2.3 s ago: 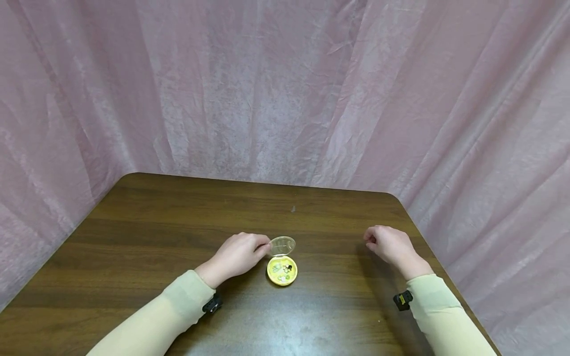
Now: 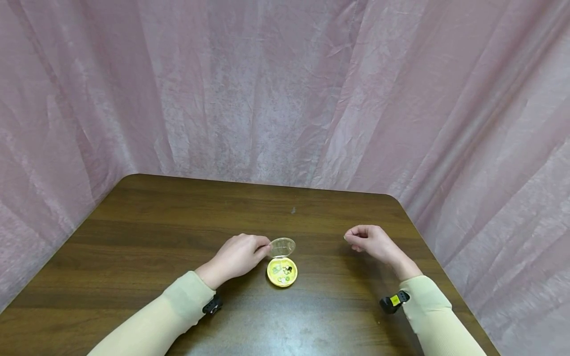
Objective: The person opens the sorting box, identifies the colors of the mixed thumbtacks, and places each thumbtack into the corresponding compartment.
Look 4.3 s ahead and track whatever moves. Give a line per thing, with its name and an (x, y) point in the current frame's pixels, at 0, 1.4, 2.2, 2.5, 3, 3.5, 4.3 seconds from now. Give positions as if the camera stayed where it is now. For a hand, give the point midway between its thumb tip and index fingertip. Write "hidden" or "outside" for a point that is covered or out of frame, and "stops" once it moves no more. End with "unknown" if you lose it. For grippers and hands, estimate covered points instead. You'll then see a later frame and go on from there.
round yellow sorting box with clear lid: (282, 270) (282, 270) (282, 270) (282, 270) (286, 273) (292, 278) (286, 274)
green thumbtack: (345, 238) (317, 238) (286, 276) hidden hidden hidden hidden
left hand: (270, 249) (269, 249) (269, 248) (271, 247) (284, 252) (285, 259) (283, 282)
right hand: (343, 238) (315, 241) (287, 274) (286, 275) (295, 265) (292, 266) (289, 278)

